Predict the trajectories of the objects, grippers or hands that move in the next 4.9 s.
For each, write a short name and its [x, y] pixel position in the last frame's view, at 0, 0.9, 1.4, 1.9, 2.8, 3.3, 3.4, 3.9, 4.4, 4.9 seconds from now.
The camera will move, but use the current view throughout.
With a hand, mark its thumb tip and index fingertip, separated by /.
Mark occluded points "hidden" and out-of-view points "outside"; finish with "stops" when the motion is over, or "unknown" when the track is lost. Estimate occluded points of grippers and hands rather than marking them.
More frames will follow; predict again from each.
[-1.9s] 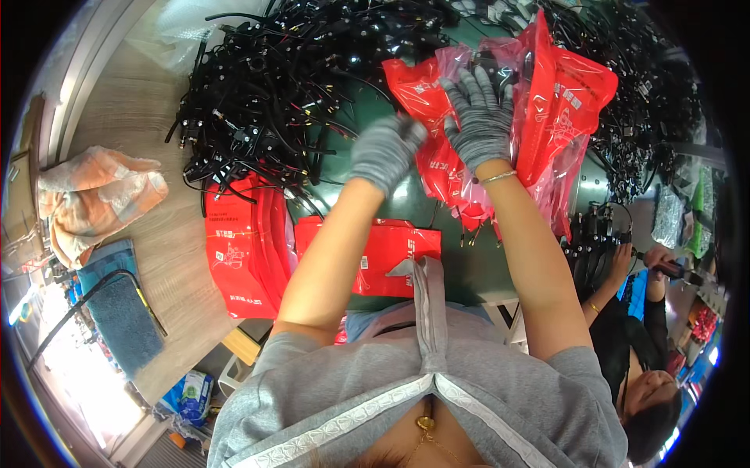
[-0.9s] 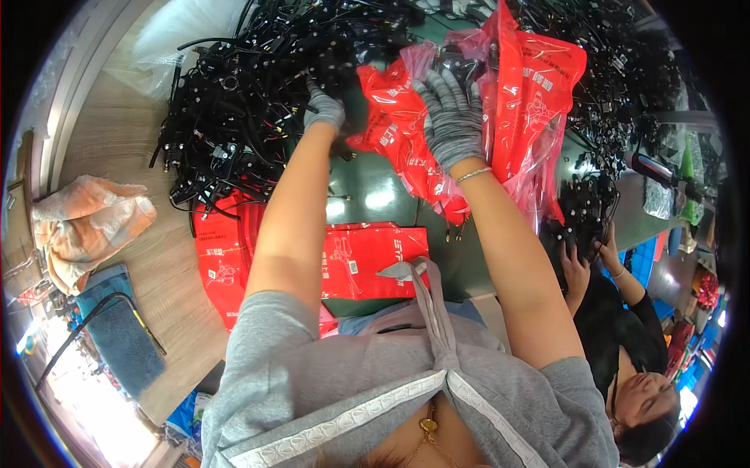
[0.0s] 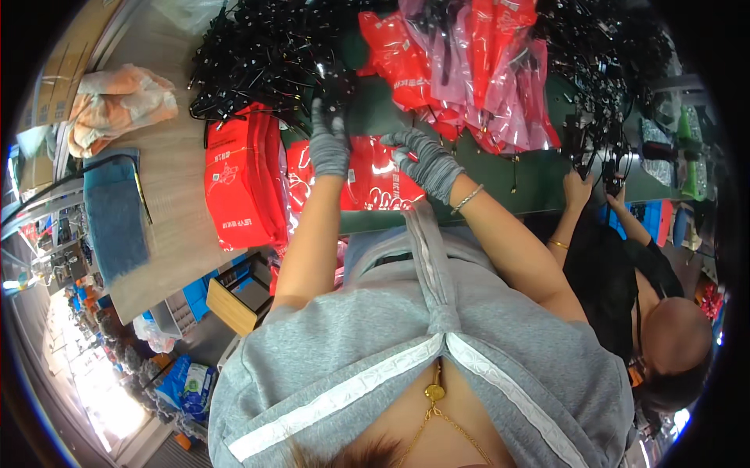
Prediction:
black brake lever with cable: [335, 88] [376, 136] [457, 181] [438, 181] [443, 186] [461, 159] [454, 155] [458, 148] [466, 154] [466, 154]
red and clear plastic bag: [361, 173] [361, 173] [355, 171] [353, 178] [419, 196] [471, 170] [462, 164] [468, 158] [495, 169] [495, 169]
black brake lever with cable: hidden hidden hidden hidden hidden hidden hidden hidden [374, 93] [414, 139]
left hand: [341, 119]/[316, 100] [417, 168]/[404, 129] [411, 176]/[402, 164] [405, 173]/[400, 165] [416, 173]/[424, 154] [432, 191]/[420, 170] [422, 194]/[406, 172] [399, 188]/[391, 180] [379, 198]/[380, 196] [371, 193]/[368, 186]
right hand: [396, 158]/[385, 143] [407, 185]/[405, 164] [498, 212]/[506, 198] [472, 211]/[478, 197] [505, 185]/[485, 179] [488, 196]/[483, 165] [485, 190]/[476, 164] [485, 166]/[476, 141] [368, 116]/[387, 108] [449, 178]/[450, 164]

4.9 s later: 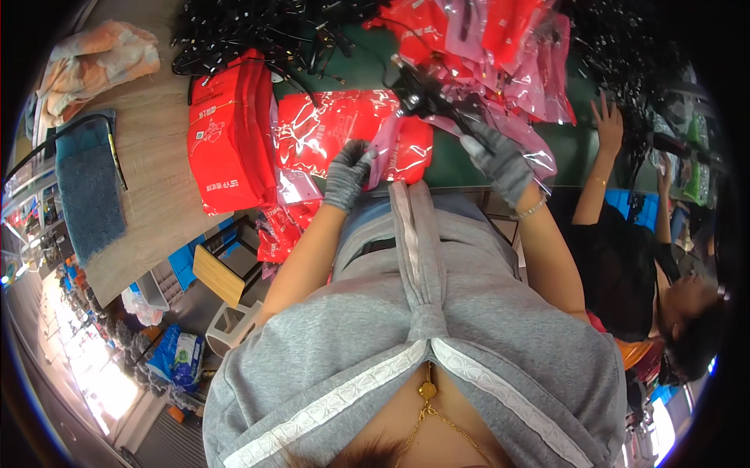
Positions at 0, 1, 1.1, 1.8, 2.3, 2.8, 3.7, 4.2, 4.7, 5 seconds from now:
red and clear plastic bag: [504, 131] [504, 131] [504, 131] [504, 131] [504, 131] [504, 131] [504, 131] [504, 131] [510, 93] [505, 87]
black brake lever with cable: [424, 96] [467, 97] [492, 120] [445, 162] [450, 159] [467, 180] [496, 118] [447, 110] [435, 73] [474, 115]
red and clear plastic bag: [352, 135] [383, 155] [383, 155] [358, 138] [362, 142] [391, 156] [504, 152] [451, 120] [442, 81] [476, 100]
left hand: [371, 152]/[368, 144] [454, 93]/[468, 77] [439, 122]/[432, 103] [399, 148]/[390, 138] [413, 143]/[405, 135] [443, 156]/[446, 143] [499, 206]/[501, 186] [402, 164]/[389, 143] [398, 162]/[392, 150] [380, 85]/[368, 70]
right hand: [461, 141]/[462, 126] [464, 148]/[464, 133] [515, 157]/[521, 150] [479, 190]/[480, 179] [481, 189]/[480, 176] [487, 195]/[491, 179] [500, 146]/[479, 126] [464, 141]/[465, 114] [471, 95]/[466, 75] [504, 136]/[519, 105]

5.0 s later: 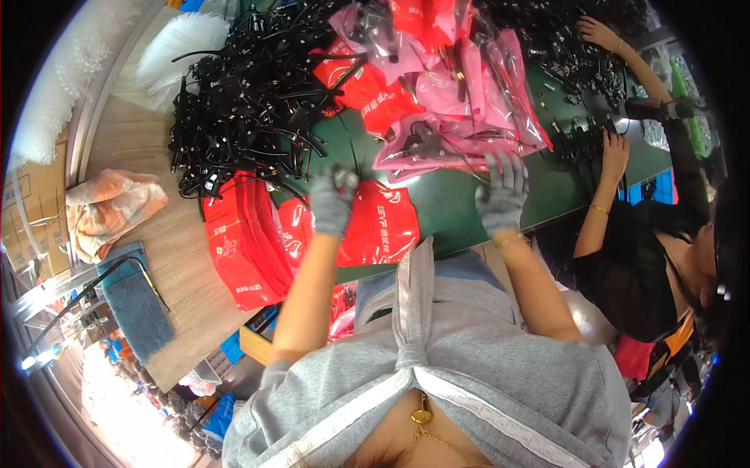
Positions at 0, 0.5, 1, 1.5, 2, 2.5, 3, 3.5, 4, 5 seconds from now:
black brake lever with cable: hidden [319, 107] [299, 159] [422, 186] [464, 229] [421, 229] [408, 244] [410, 255] [420, 252] [369, 211]
red and clear plastic bag: [357, 225] [357, 225] [357, 225] [357, 225] [346, 224] [343, 229] [338, 237] [339, 236] [345, 247] [341, 240]
left hand: [354, 178]/[340, 166] [330, 131]/[319, 109] [290, 151]/[288, 147] [414, 249]/[431, 240] [408, 228]/[393, 212] [388, 229]/[385, 221] [387, 232]/[391, 221] [391, 228]/[389, 215] [405, 238]/[408, 220] [287, 250]/[297, 225]
right hand: [483, 188]/[487, 153] [466, 205]/[467, 172] [472, 185]/[466, 162] [423, 186]/[405, 202] [504, 249]/[511, 232] [456, 252]/[455, 239] [448, 260]/[443, 243] [458, 264]/[452, 248] [442, 260]/[435, 242] [506, 189]/[523, 176]

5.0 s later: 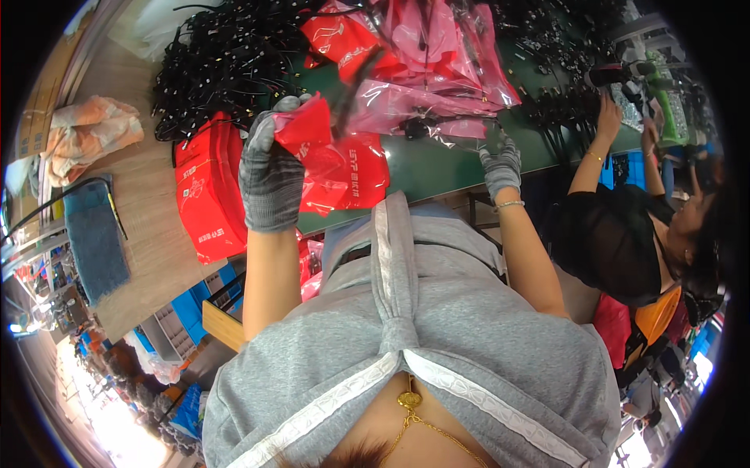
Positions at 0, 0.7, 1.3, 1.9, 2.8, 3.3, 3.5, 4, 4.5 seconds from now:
black brake lever with cable: [418, 126] [425, 116] [404, 110] hidden hidden hidden hidden hidden hidden
red and clear plastic bag: [420, 115] [429, 103] [430, 104] [443, 122] stops
black brake lever with cable: [348, 99] [345, 110] [298, 104] hidden hidden hidden hidden hidden hidden
red and clear plastic bag: [319, 123] [312, 128] [263, 126] [389, 124] [434, 93] stops
black brake lever with cable: hidden hidden hidden hidden [261, 123] [287, 131] [371, 104] [424, 70] [467, 170]
red and clear plastic bag: [346, 175] [346, 175] [346, 175] [346, 175] [346, 175] [346, 175] [346, 175] [346, 175] [317, 168]
left hand: [264, 131]/[278, 109] [249, 130]/[264, 110] [204, 138]/[216, 112] [438, 122]/[441, 107] [274, 137]/[268, 136] [304, 209]/[304, 201] [340, 202]/[343, 189] [391, 158]/[384, 140] [380, 176]/[365, 163]
right hand: [479, 145]/[495, 136] [467, 91]/[475, 91] [506, 91]/[508, 92] [438, 127]/[423, 123] [421, 159]/[426, 152] [412, 140]/[410, 102] [417, 92]/[419, 39] [377, 128]/[372, 127] [490, 198]/[489, 179]

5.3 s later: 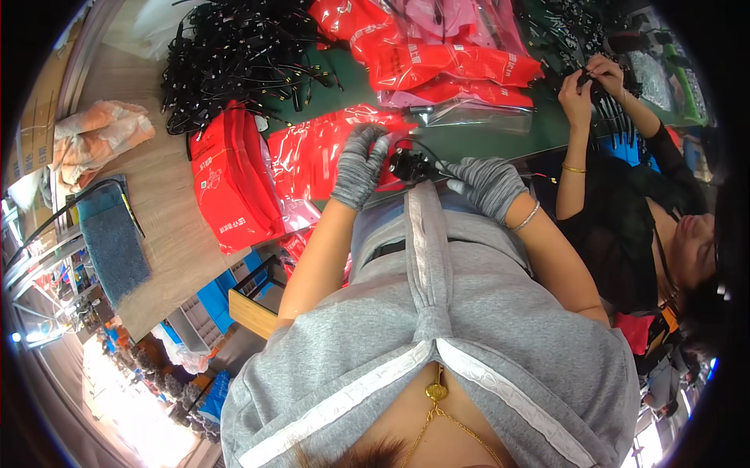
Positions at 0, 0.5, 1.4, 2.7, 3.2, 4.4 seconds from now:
black brake lever with cable: [415, 165] [403, 164] [391, 164] [368, 75] [402, 67] [410, 51]
red and clear plastic bag: [334, 152] [337, 149] [352, 151] [382, 101] [420, 64] [443, 55]
black brake lever with cable: hidden hidden hidden hidden [277, 89] [309, 95]
left hand: [384, 139]/[386, 134] [391, 136]/[396, 127] [358, 127]/[354, 116] [438, 165]/[441, 153] [268, 91]/[273, 93] [319, 131]/[305, 130]
right hand: [455, 185]/[444, 162] [442, 174]/[431, 161] [421, 169]/[403, 158] [382, 104]/[348, 64] [440, 78]/[425, 54] [379, 124]/[373, 98]

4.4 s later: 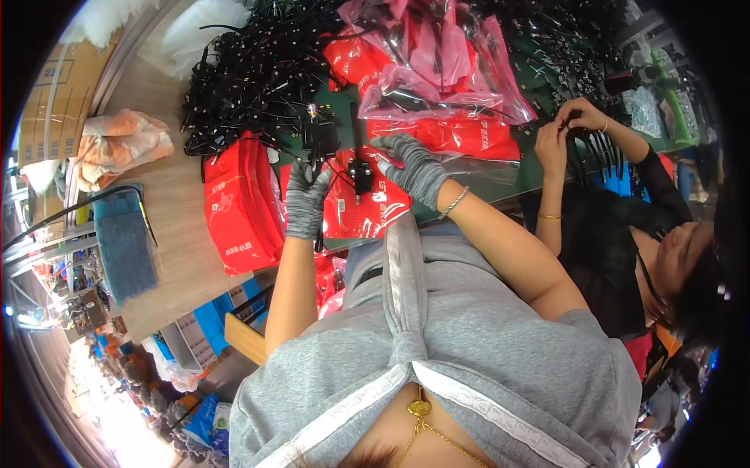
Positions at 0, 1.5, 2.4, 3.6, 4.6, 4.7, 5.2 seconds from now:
black brake lever with cable: [319, 136] [395, 136] [337, 185] [429, 200] [389, 195] [384, 211] [347, 140]
red and clear plastic bag: [352, 197] [352, 197] [352, 197] [344, 196] [330, 206] [345, 205] [339, 148]
left hand: [326, 169]/[313, 167] [350, 226]/[323, 138] [369, 204]/[343, 156] [397, 193]/[389, 185] [371, 192]/[377, 180] [336, 178]/[344, 168] [285, 144]/[306, 134]
right hand: [380, 166]/[376, 142] [371, 193]/[369, 184] [370, 198]/[367, 175] [462, 229]/[471, 214] [393, 209]/[387, 188] [402, 183]/[393, 157] [442, 147]/[430, 150]

